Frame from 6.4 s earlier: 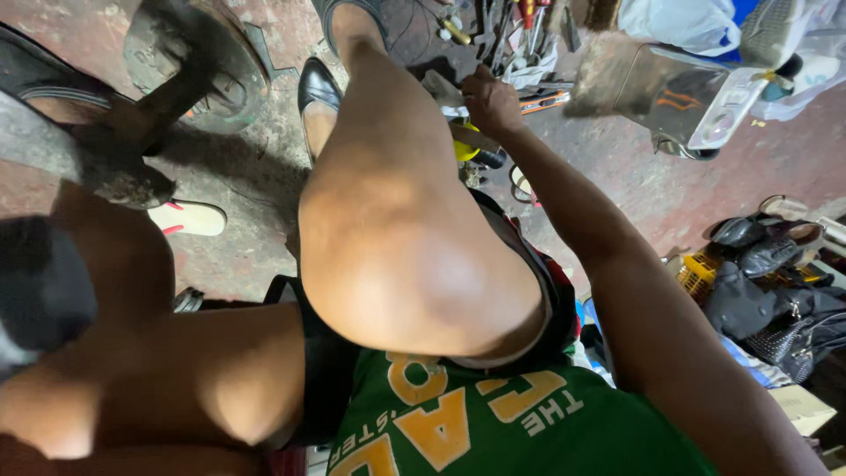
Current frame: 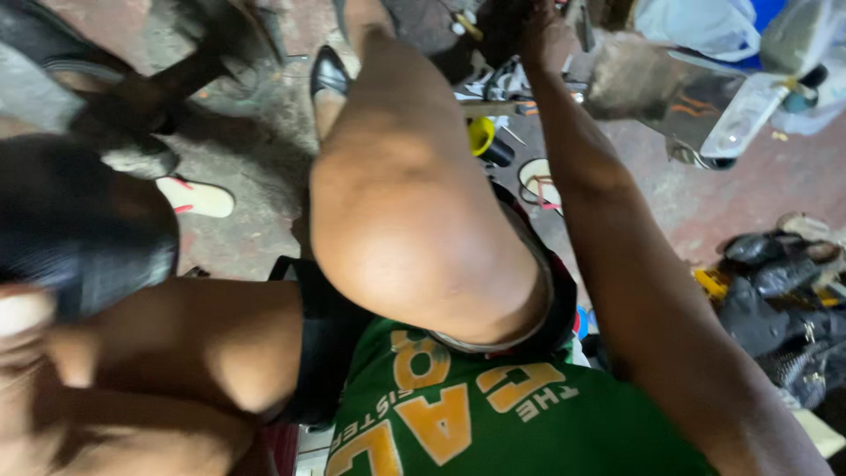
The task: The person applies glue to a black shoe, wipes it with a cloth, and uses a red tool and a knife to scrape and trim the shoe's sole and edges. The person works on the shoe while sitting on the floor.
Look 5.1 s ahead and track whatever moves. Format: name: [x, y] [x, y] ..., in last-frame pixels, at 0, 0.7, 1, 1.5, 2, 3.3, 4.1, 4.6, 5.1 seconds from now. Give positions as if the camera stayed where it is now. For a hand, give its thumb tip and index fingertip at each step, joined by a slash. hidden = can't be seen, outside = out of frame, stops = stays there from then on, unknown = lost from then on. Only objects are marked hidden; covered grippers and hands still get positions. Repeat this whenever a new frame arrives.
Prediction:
black leather flat shoe: [87, 225] [85, 252] [239, 383] [323, 345] [303, 402] [375, 386] [351, 356] [369, 339] [340, 357]
small red piece of sandpaper: hidden hidden hidden hidden [629, 130] [436, 310] [423, 328] [430, 353] [436, 321]
left hand: [86, 256]/outside [149, 272]/[34, 275] [300, 380]/[202, 388] [347, 365]/[318, 308] [334, 415]/[297, 386] [406, 374]/[380, 407] [384, 358]/[342, 350] [401, 341]/[355, 337] [373, 365]/[319, 344]
right hand: outside [549, 28]/[548, 33] [550, 93]/[539, 80] [595, 114]/[583, 100] [632, 125]/[618, 130] [451, 317]/[460, 320] [434, 324]/[443, 335] [445, 347]/[443, 362] [447, 323]/[460, 319]

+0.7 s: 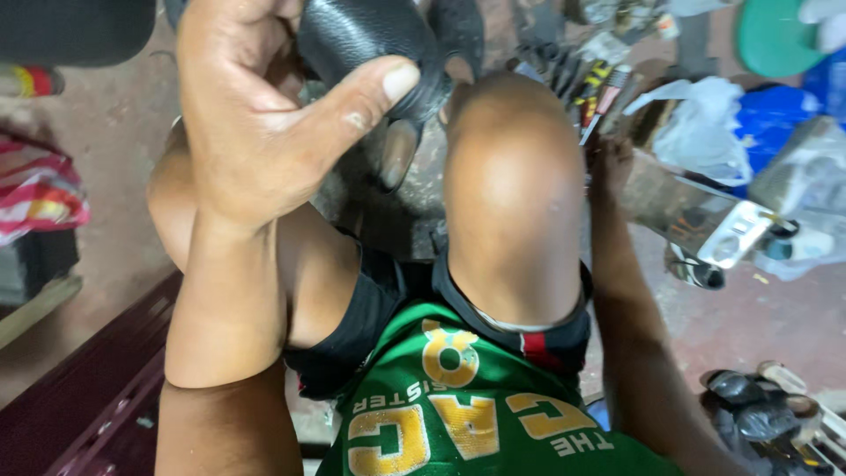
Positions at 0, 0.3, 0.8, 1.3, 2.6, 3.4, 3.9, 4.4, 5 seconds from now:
black leather flat shoe: [370, 46] [471, 145] [468, 207] [445, 241] [506, 248] [487, 223] [497, 222] [483, 217] [484, 203]
small red piece of sandpaper: hidden hidden hidden [666, 205] [564, 206] [548, 221] [554, 237] [539, 242] [555, 190]
left hand: [388, 87]/[331, 48] [495, 176]/[465, 121] [478, 234]/[486, 164] [447, 282]/[464, 207] [513, 269]/[541, 226] [502, 245]/[503, 193] [502, 254]/[516, 186] [499, 240]/[489, 181] [489, 223]/[482, 171]
right hand: [609, 117]/[606, 121] [607, 158]/[598, 147] [644, 179]/[634, 167] [670, 200]/[655, 203] [570, 221]/[581, 219] [555, 222]/[569, 223] [564, 239]/[571, 237] [549, 245]/[565, 239] [554, 204]/[569, 195]

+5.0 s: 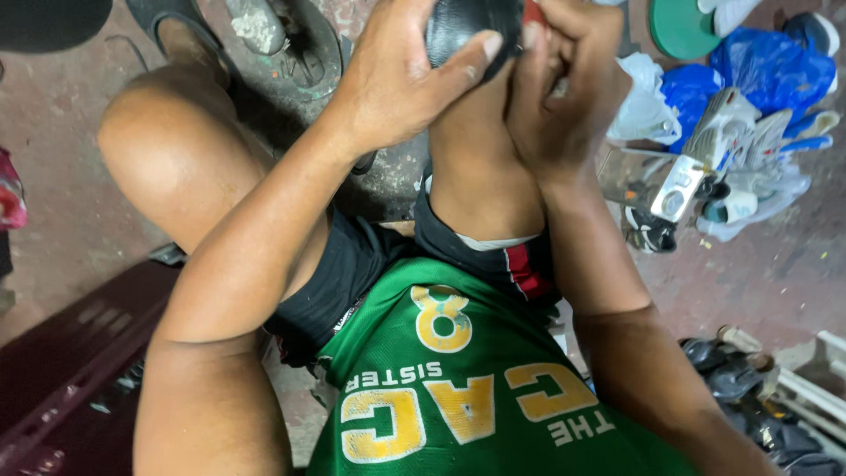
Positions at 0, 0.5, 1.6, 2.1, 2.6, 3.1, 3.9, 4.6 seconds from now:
black leather flat shoe: [473, 29] outside [417, 100] [396, 95] [369, 88] [335, 80] [388, 28] [379, 8]
small red piece of sandpaper: [533, 13] [558, 41] [483, 61] [521, 57] [478, 37] [482, 34] [498, 46] [495, 42]
left hand: [479, 49]/outside [467, 15]/outside outside/[463, 15] unknown
right hand: [532, 31]/[544, 14] [558, 45]/[579, 38] [493, 53]/[505, 47] [514, 71]/[537, 36] [459, 50]/outside [462, 42]/outside [474, 49]/outside [500, 44]/[501, 17]

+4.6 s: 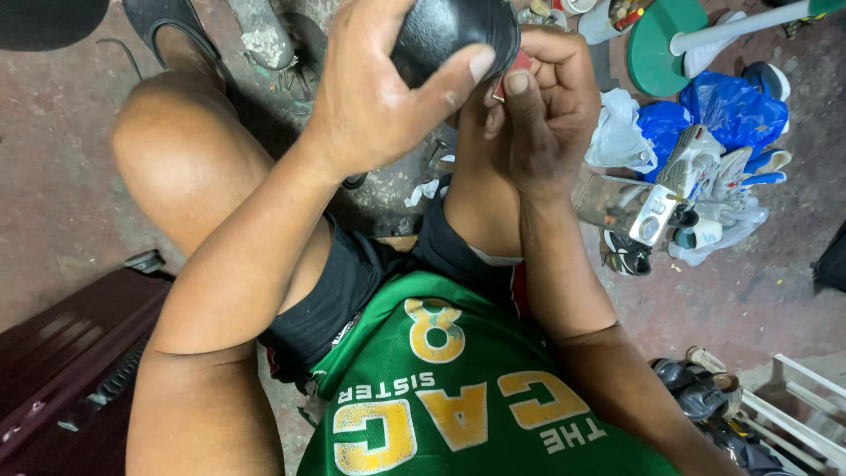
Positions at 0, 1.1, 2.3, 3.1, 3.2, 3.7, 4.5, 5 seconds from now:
black leather flat shoe: [455, 37] [480, 32] hidden [283, 146] [292, 151] [292, 151] hidden hidden
black leather flat shoe: [354, 178] [354, 178] [354, 178] [354, 178] [354, 178] [391, 53] [538, 70] [565, 66]
small red piece of sandpaper: [513, 71] [546, 78] hidden [596, 101] [594, 95] [595, 100] [597, 108] [574, 108]
left hand: [478, 59]/[457, 12] [451, 34]/outside [419, 63]/[400, 69] [330, 159]/[328, 137] [347, 155]/[344, 137] [395, 159]/[389, 151] [529, 102]/[525, 96] [537, 119]/[520, 93]
right hand: [518, 74]/[518, 50] [553, 79]/[551, 53] [681, 125]/[687, 103] [588, 106]/[597, 99] [582, 99]/[594, 92] [564, 90]/[577, 87] [601, 113]/[612, 105] [574, 111]/[592, 104]

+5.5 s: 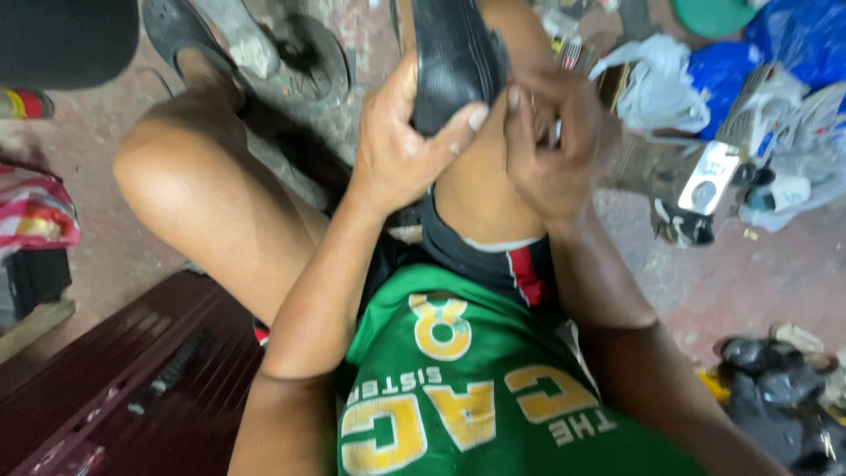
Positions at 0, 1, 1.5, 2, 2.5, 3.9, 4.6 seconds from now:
black leather flat shoe: [456, 63] [471, 78] [469, 78] [473, 73] [436, 68] [406, 88] [403, 128]
small red piece of sandpaper: [513, 85] [510, 38] [518, 89] [532, 83] [547, 76] [529, 82] [504, 89]
left hand: [479, 106]/[469, 65] [492, 132]/[490, 86] [489, 132]/[481, 86] [491, 136]/[488, 95] [456, 121]/[449, 83] [465, 163]/[457, 126] [397, 65]/[390, 51]
right hand: [512, 89]/[524, 77] [518, 47]/[531, 50] [522, 87]/[529, 81] [520, 58]/[522, 50] [548, 85]/[566, 51] [534, 96]/[543, 57] [501, 96]/[524, 74]

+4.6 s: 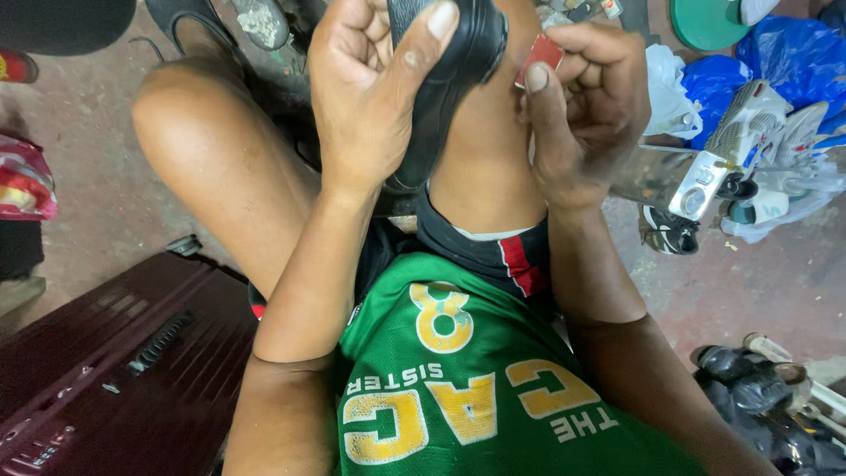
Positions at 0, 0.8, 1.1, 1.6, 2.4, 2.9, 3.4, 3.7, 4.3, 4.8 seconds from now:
black leather flat shoe: [447, 79] [442, 100] [444, 87] [450, 74] [438, 90] [451, 80] [448, 93] [447, 85] [458, 60] [465, 64]
small red piece of sandpaper: [541, 58] [506, 33] [534, 30] [513, 33] [532, 58] [514, 39] [521, 33] [511, 35] [517, 54] [514, 41]
left hand: [440, 17]/[431, 2] outside/[431, 18] outside/[440, 23] outside outside/[427, 23] outside/[440, 23] outside/[428, 48] outside/[430, 53] [454, 14]/[442, 8] [463, 16]/[453, 10]
right hand: [537, 65]/[563, 44] [505, 29]/[518, 24] [525, 38]/[543, 25] [512, 28]/[528, 22] [541, 69]/[553, 57] [504, 47]/[530, 18] [506, 32]/[533, 20] [507, 33]/[532, 31] [528, 41]/[542, 38] [527, 27]/[539, 21]

